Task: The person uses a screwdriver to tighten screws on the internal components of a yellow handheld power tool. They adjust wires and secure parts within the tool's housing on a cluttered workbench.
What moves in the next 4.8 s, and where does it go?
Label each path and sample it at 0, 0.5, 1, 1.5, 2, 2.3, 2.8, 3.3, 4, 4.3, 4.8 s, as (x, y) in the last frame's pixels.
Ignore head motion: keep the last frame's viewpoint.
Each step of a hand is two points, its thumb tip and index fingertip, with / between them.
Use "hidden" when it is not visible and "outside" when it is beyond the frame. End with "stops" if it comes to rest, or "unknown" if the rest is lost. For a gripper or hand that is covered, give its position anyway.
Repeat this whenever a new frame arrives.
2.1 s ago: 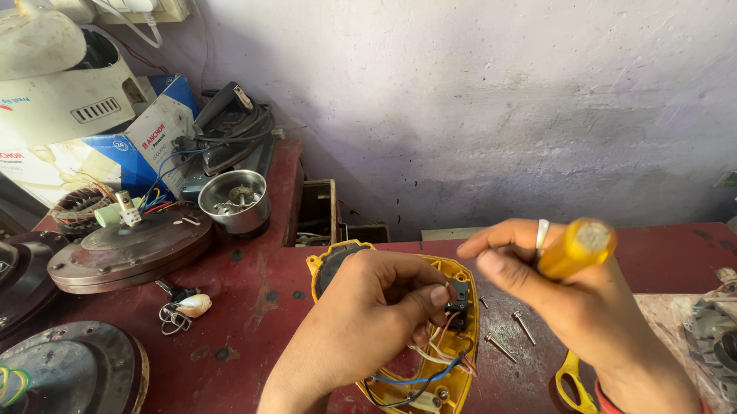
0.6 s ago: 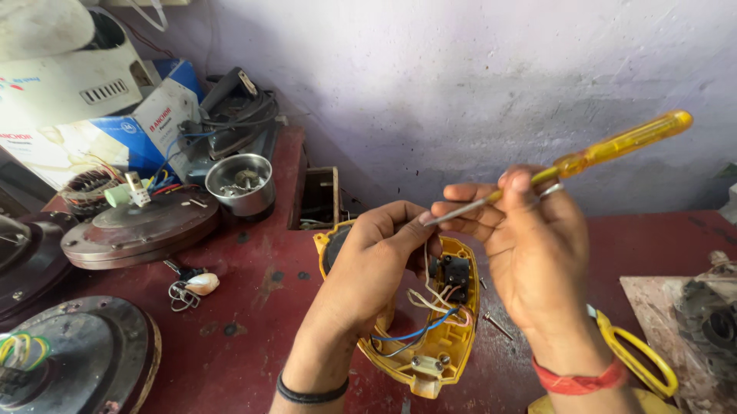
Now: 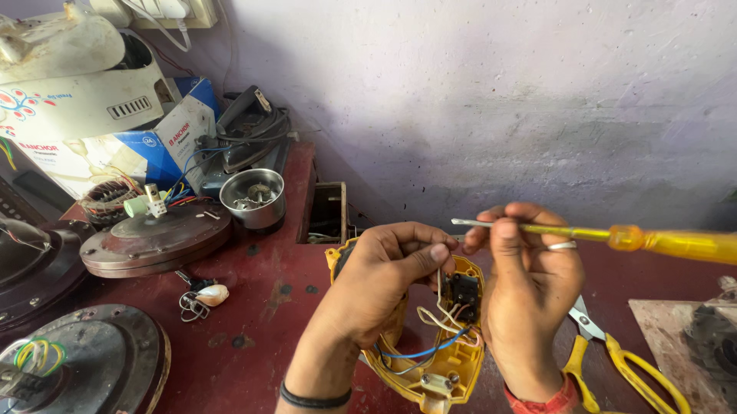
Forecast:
yellow tester screwdriver: (616, 237) (619, 234) (624, 248) (625, 244) (624, 248) (625, 249) (626, 248) (634, 257) (636, 256) (635, 262) (631, 252)
left hand: (443, 246)/(454, 246) (441, 243)/(453, 249) (448, 239)/(457, 250) (452, 244)/(460, 256) (453, 245)/(463, 257) (454, 243)/(462, 256) (456, 249)/(466, 260) (458, 253)/(471, 258) (457, 253)/(469, 261) stops
right hand: (504, 223)/(508, 212) (492, 232)/(501, 230) (485, 233)/(505, 234) (488, 233)/(508, 236) (489, 236)/(508, 237) (490, 237)/(511, 237) (495, 236)/(512, 238) (497, 241)/(522, 242) (497, 239)/(518, 246) (498, 245)/(518, 251) (494, 239)/(517, 241)

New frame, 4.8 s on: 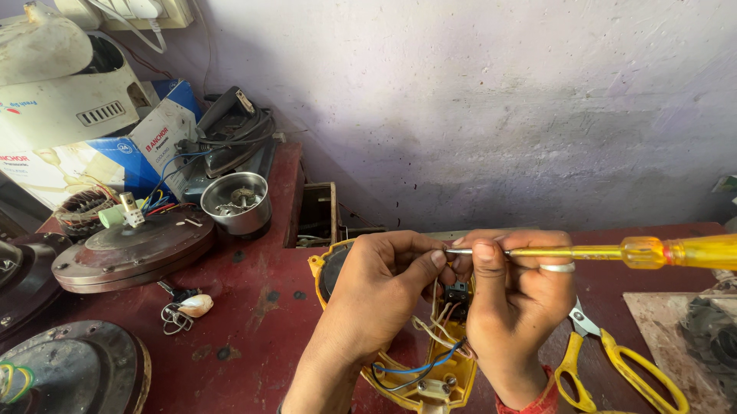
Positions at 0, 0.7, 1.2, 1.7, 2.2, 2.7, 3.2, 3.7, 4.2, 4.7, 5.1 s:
yellow tester screwdriver: (628, 252) (550, 200) (615, 187) (585, 199) (584, 201) (618, 223) (615, 217) (608, 139) (546, 120) (487, 301) outside
yellow power tool body with exposed wiring: (403, 327) (404, 325) (404, 324) (404, 323) (405, 324) (407, 324) (407, 325) (387, 316) (395, 292) (384, 291) (375, 320)
left hand: (442, 256)/(454, 266) (401, 245)/(414, 253) (413, 248)/(427, 253) (416, 241)/(431, 251) (436, 245)/(450, 258) (441, 249)/(452, 261) (441, 250)/(452, 262) (442, 287)/(442, 279) (444, 291)/(447, 284) (425, 275)/(428, 271) (433, 302)/(434, 299)
right hand: (485, 242)/(508, 243) (533, 206)/(514, 217) (521, 209)/(517, 213) (495, 219)/(494, 219) (497, 223)/(494, 224) (486, 235)/(499, 238) (482, 235)/(497, 238) (541, 243)/(537, 227) (569, 206)/(535, 213) (497, 352)/(506, 312) outside

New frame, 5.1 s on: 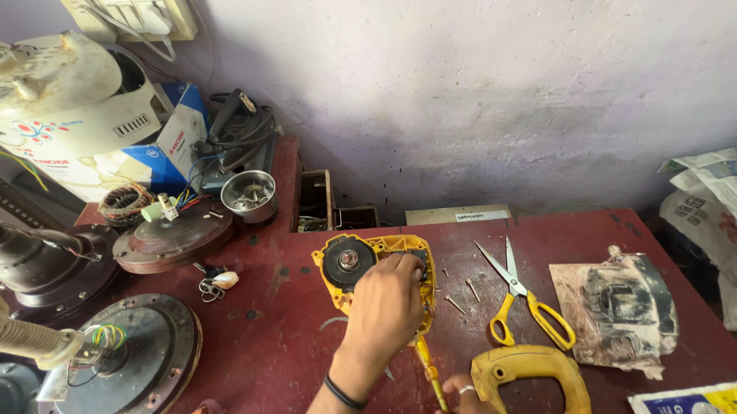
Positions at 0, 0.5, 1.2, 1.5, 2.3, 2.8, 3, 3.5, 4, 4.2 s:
yellow tester screwdriver: (431, 370) (414, 390) stops
yellow power tool body with exposed wiring: (378, 283) (392, 295) (385, 290) (381, 293) stops
left hand: (415, 271)/(416, 270) (403, 294)/(406, 290) (385, 319)/(388, 307) (385, 334)/(383, 324) (388, 331)/(384, 328) (387, 330)/(386, 326) (389, 331)/(387, 329) (392, 339)/(393, 330) (378, 328)/(369, 322) (390, 338)/(381, 328)
right hand: (441, 390)/(449, 375) (447, 288)/(446, 262) (423, 347)/(416, 313) (416, 350)/(411, 316) (416, 348)/(411, 327) (417, 349)/(409, 327) (418, 351)/(411, 330) (420, 356)/(413, 334) (420, 351)/(406, 330) (429, 349)/(414, 327)

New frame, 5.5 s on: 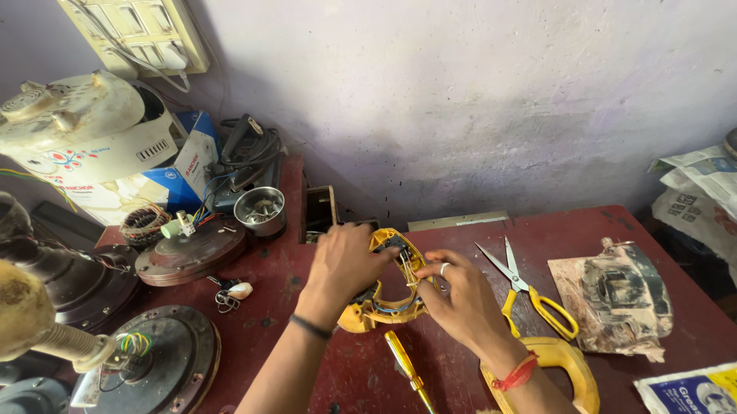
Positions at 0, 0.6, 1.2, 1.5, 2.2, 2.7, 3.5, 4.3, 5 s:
left hand: (394, 252)/(367, 245) (402, 259)/(383, 239) (397, 263)/(383, 242) (395, 261)/(381, 244) (392, 264)/(382, 247) (396, 265)/(384, 247) (399, 259)/(406, 249) (397, 259)/(399, 254) (390, 261)/(392, 253)
right hand: (423, 281)/(423, 274) (411, 278)/(418, 270) (409, 273)/(415, 269) (411, 275)/(419, 273) (411, 273)/(424, 281) (407, 277)/(421, 278) (419, 273)/(423, 270) (410, 268)/(413, 263) (400, 271)/(405, 265)

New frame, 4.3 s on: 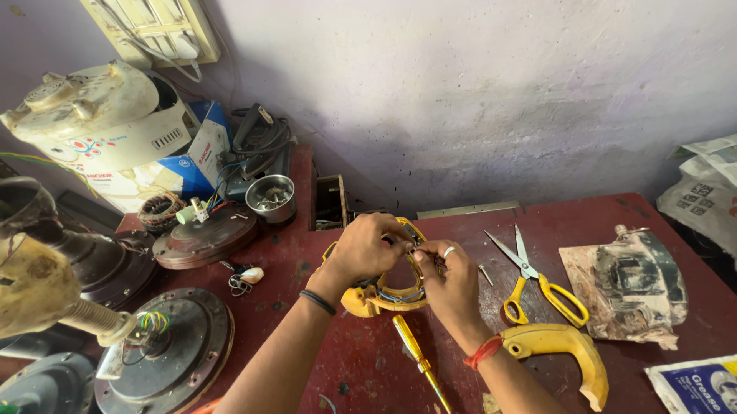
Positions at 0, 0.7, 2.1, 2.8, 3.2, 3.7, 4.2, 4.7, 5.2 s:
left hand: (404, 244)/(406, 240) (398, 246)/(399, 239) (403, 241)/(397, 238) (406, 241)/(392, 214) (407, 250)/(394, 223) stops
right hand: (417, 254)/(420, 249) (407, 256)/(413, 251) (413, 254)/(416, 247) (425, 255)/(431, 253) (427, 257)/(434, 255) (420, 259)/(430, 261) (412, 260)/(425, 261) (413, 261)/(423, 257) (416, 259)/(423, 254)

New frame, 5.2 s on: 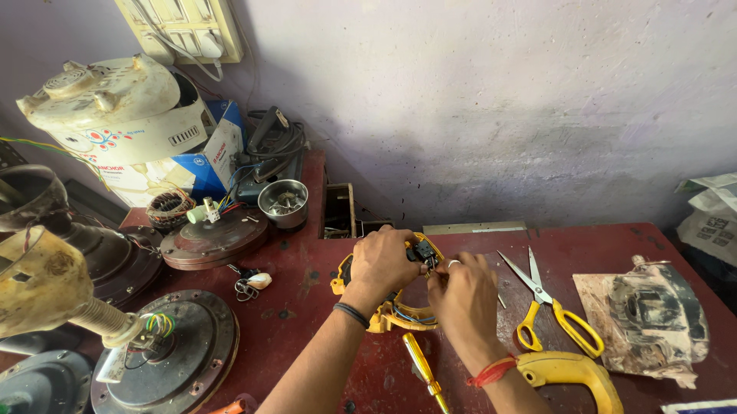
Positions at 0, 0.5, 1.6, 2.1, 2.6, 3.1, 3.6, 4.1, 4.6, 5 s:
yellow power tool body with exposed wiring: (391, 284) (399, 285) (407, 294) (404, 297) (404, 294) (402, 296) (400, 293) (401, 296) stops
small metal screw: hidden (470, 279) (462, 286) (472, 262) (466, 265) hidden hidden hidden hidden hidden
left hand: (426, 270)/(413, 241) (429, 269)/(416, 240) (438, 314)/(431, 256) (439, 312)/(429, 251) (430, 281)/(434, 251) (430, 306)/(423, 307) (436, 308)/(426, 306) (437, 316)/(429, 310) (442, 290)/(431, 294) (451, 308)/(445, 249)
right hand: (433, 278)/(440, 272) (466, 259)/(472, 271) (461, 285)/(462, 285) (465, 266)/(465, 255) (461, 270)/(460, 258) (452, 278)/(447, 266) (450, 284)/(438, 265) (447, 283)/(436, 260) (479, 313)/(478, 306) (429, 403)/(437, 377)

